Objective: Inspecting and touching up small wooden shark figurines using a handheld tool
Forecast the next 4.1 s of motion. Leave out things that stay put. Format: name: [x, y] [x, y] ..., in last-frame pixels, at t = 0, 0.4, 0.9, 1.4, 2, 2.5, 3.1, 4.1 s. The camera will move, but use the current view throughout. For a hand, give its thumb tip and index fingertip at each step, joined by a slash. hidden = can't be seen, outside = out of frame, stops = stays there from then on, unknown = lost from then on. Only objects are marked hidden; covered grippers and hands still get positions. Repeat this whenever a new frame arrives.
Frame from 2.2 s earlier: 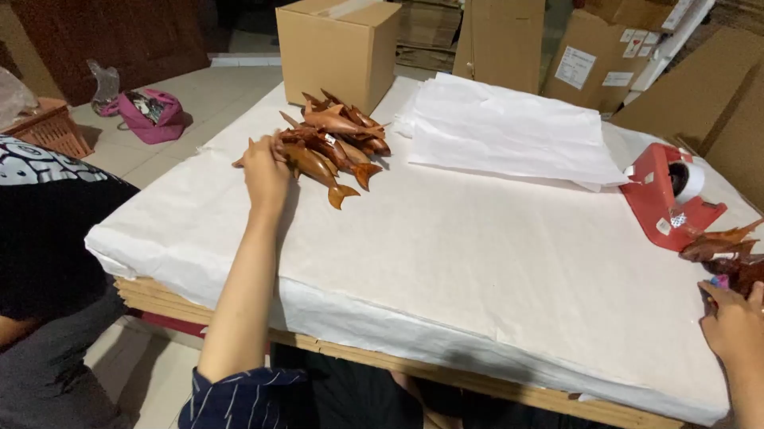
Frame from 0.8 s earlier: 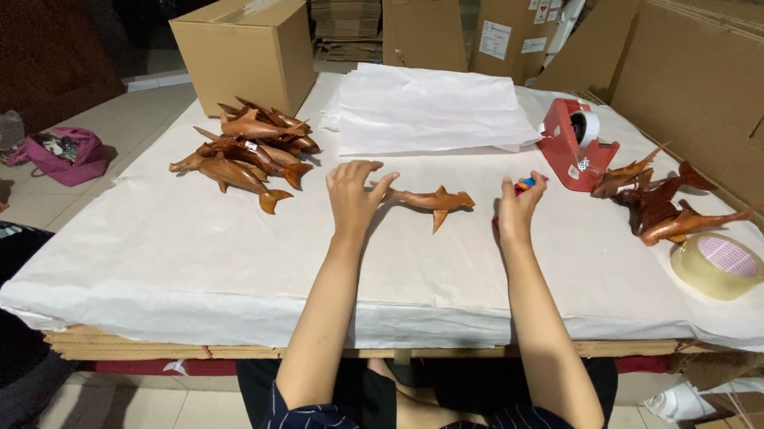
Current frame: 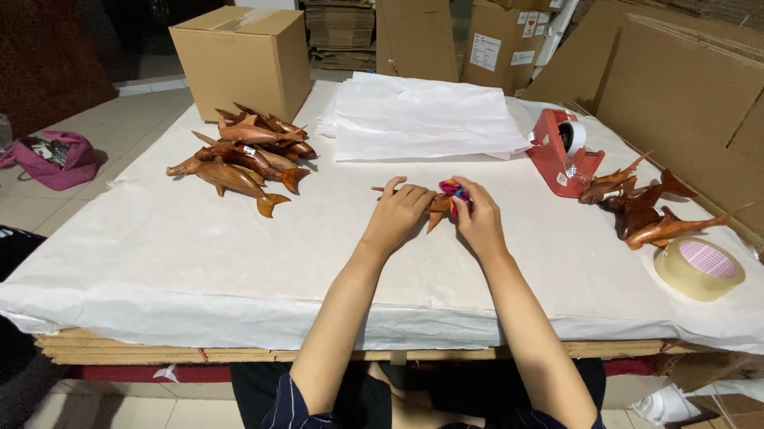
small multicolored cloth: [454, 193] [447, 198] [439, 197] [464, 206] [463, 215] [466, 201] [464, 208] [465, 210]
left hand: [430, 208]/[432, 195] [428, 206]/[433, 194] [422, 202]/[428, 194] [424, 209]/[435, 185] [434, 219]/[437, 193] [432, 218]/[435, 203] [432, 216]/[432, 194] [440, 222]/[430, 192]
right hand: [453, 197]/[452, 178] [452, 202]/[442, 186] [435, 213]/[435, 184] [441, 216]/[453, 191] [443, 215]/[445, 202] [470, 192]/[464, 182] [448, 208]/[454, 205] [457, 193]/[457, 190]

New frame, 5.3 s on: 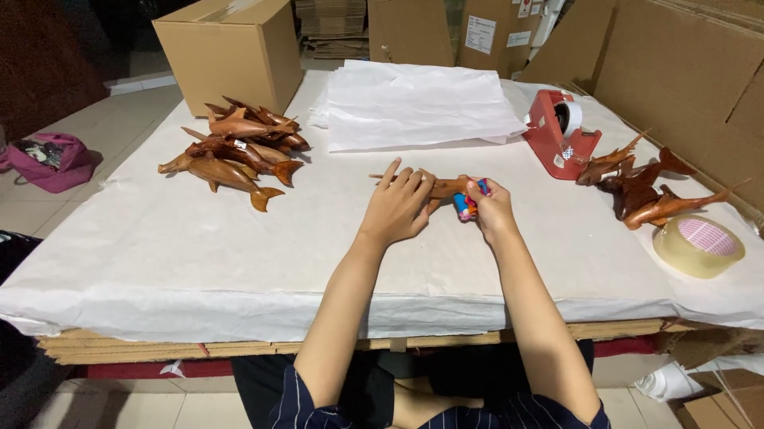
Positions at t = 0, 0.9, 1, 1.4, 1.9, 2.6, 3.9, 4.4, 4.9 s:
wooden hammerhead shark figurine: [438, 188] [431, 201] [432, 202] [433, 202] [429, 193] [430, 196] [427, 195] stops
small multicolored cloth: [470, 200] [452, 196] [455, 197] [455, 197] [452, 191] [455, 200] [486, 181] [448, 198] [453, 201]
left hand: [431, 205]/[432, 177] [421, 192]/[426, 184] [422, 195]/[423, 188] [426, 199]/[424, 192] [424, 196]/[419, 182] [420, 195]/[420, 184] [416, 186]/[409, 179] [420, 195]/[412, 184] [414, 203]/[409, 184]
right hand: [466, 180]/[464, 178] [437, 198]/[435, 182] [437, 195]/[439, 182] [437, 194]/[441, 183] [443, 190]/[440, 184] [460, 208]/[450, 188] [475, 174]/[481, 173] [442, 203]/[434, 184] [438, 207]/[439, 191]

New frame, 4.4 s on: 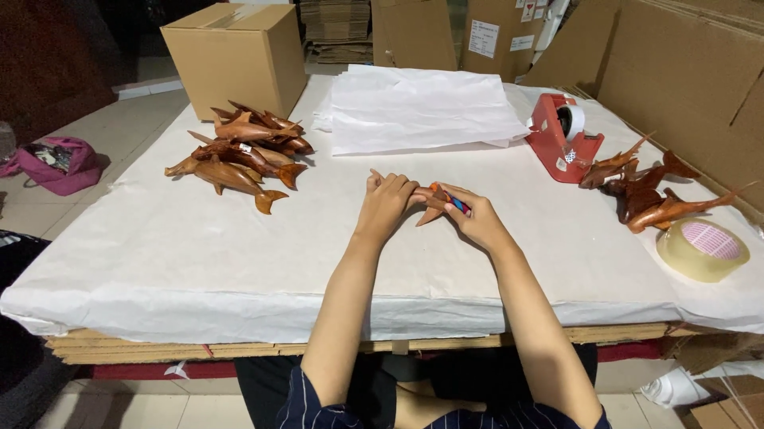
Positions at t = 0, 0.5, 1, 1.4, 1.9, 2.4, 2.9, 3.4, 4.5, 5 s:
wooden hammerhead shark figurine: [427, 200] [425, 199] [430, 198] [421, 195] [435, 201] [439, 193] [432, 192] [428, 193] [425, 195] [410, 185]
small multicolored cloth: [451, 200] [457, 203] [455, 204] [454, 196] [459, 193] [423, 208] [433, 198] [426, 204] [451, 198] [446, 193]
left hand: [424, 198]/[415, 186] [417, 205]/[413, 186] [431, 219]/[424, 198] [410, 200]/[413, 187] [423, 217]/[423, 196] [415, 216]/[419, 195] [419, 214]/[422, 194] [418, 211]/[418, 190] [412, 195]/[415, 186] [392, 178]/[394, 183]
right hand: [445, 206]/[438, 186] [442, 209]/[442, 193] [440, 214]/[447, 198] [442, 195]/[446, 182] [454, 197]/[453, 178] [431, 219]/[416, 206] [442, 207]/[434, 197] [433, 213]/[421, 203] [453, 205]/[447, 189] [449, 201]/[447, 185]

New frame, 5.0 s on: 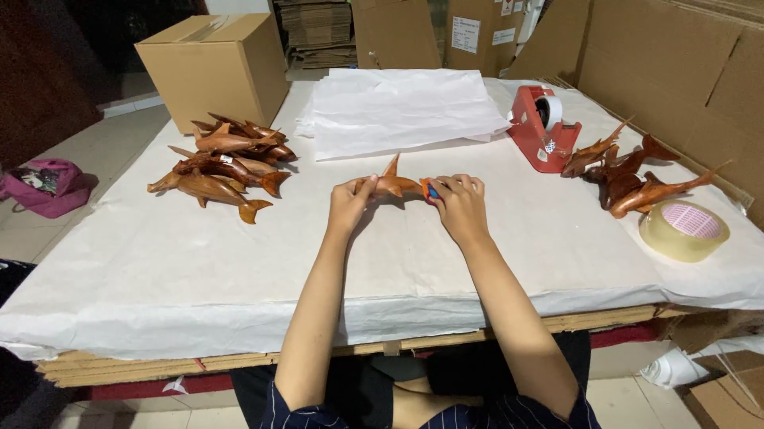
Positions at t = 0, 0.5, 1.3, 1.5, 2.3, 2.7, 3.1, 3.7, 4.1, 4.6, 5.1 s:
wooden hammerhead shark figurine: [393, 185] [388, 185] [372, 165] [371, 164] [387, 187] [403, 184] [402, 187] [391, 173] [396, 186] stops
small multicolored cloth: [430, 191] [427, 196] [421, 193] [423, 190] [427, 208] [447, 191] [443, 194] [450, 168] [413, 185] [425, 188] [424, 191]
left hand: [374, 179]/[377, 184] [367, 172]/[371, 190] [373, 177]/[365, 171] [369, 174]/[364, 171] [380, 183]/[384, 166] [392, 190]/[387, 169] [386, 178]/[386, 176] [377, 176]/[372, 170] [398, 190]/[389, 176] [388, 183]/[380, 172] [379, 179]/[372, 169]
right hand: [432, 199]/[430, 182] [432, 201]/[436, 192] [414, 199]/[429, 200] [415, 194]/[426, 193] [420, 215]/[416, 202] [438, 192]/[438, 186] [440, 189]/[446, 206] [456, 177]/[459, 154] [419, 195]/[411, 172] [431, 196]/[426, 178] [420, 194]/[430, 190]

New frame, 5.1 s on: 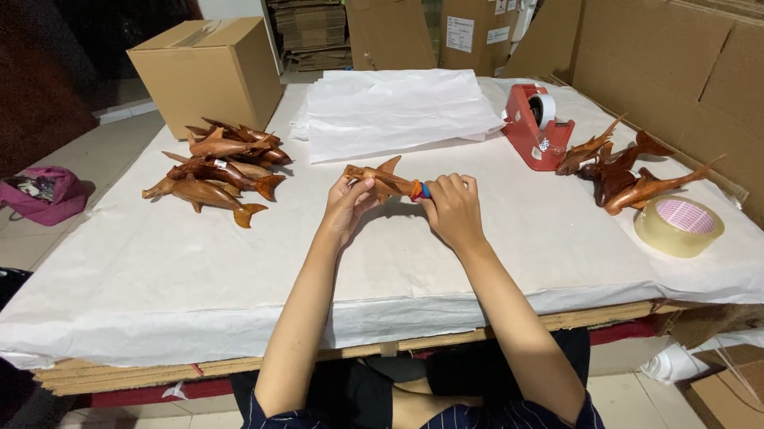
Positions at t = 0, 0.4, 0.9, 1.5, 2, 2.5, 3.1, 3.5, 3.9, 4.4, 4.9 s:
wooden hammerhead shark figurine: [389, 184] [387, 191] [379, 181] [396, 185] [400, 197] [398, 198] [404, 208] [401, 208] [407, 201] [403, 192] [409, 187]
small multicolored cloth: [420, 191] [419, 192] [424, 187] [418, 190] [416, 200] [417, 200] [422, 203] [414, 206] [440, 186] [440, 190] [450, 175]
left hand: [375, 180]/[368, 170] [379, 171]/[377, 173] [363, 164]/[372, 179] [401, 185]/[396, 177] [389, 178]/[408, 177] [408, 210]/[405, 189] [409, 223]/[405, 202] [410, 219]/[405, 200] [403, 212]/[398, 193] [397, 200]/[391, 178] [396, 203]/[398, 181]
right hand: [416, 194]/[426, 190] [420, 195]/[423, 190] [430, 192]/[427, 184] [421, 194]/[420, 182] [413, 203]/[420, 201] [414, 209]/[419, 192] [422, 206]/[422, 197] [419, 211]/[414, 200] [443, 190]/[443, 186] [441, 193]/[440, 184] [456, 182]/[452, 166]

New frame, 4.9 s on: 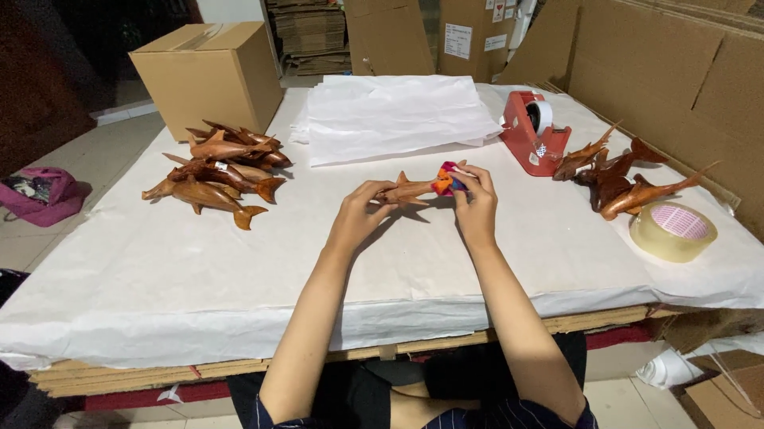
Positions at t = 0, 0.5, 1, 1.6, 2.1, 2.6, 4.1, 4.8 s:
wooden hammerhead shark figurine: [408, 192] [409, 191] [410, 198] [414, 193] [404, 189] [414, 194] [406, 190] [429, 183]
small multicolored cloth: [449, 180] [440, 178] [422, 193] [449, 185] [432, 177] [465, 183] [425, 199] [448, 191]
left hand: [395, 207]/[397, 185] [397, 207]/[400, 183] [404, 209]/[407, 187] [401, 205]/[405, 183] [394, 203]/[394, 180] [398, 212]/[401, 186] [407, 205]/[403, 186] [417, 216]/[427, 199]
right hand: [455, 187]/[451, 171] [442, 193]/[437, 172] [425, 200]/[418, 188] [461, 201]/[455, 169] [428, 203]/[423, 165] [457, 178]/[456, 181] [428, 201]/[431, 198] [438, 191]/[436, 182]

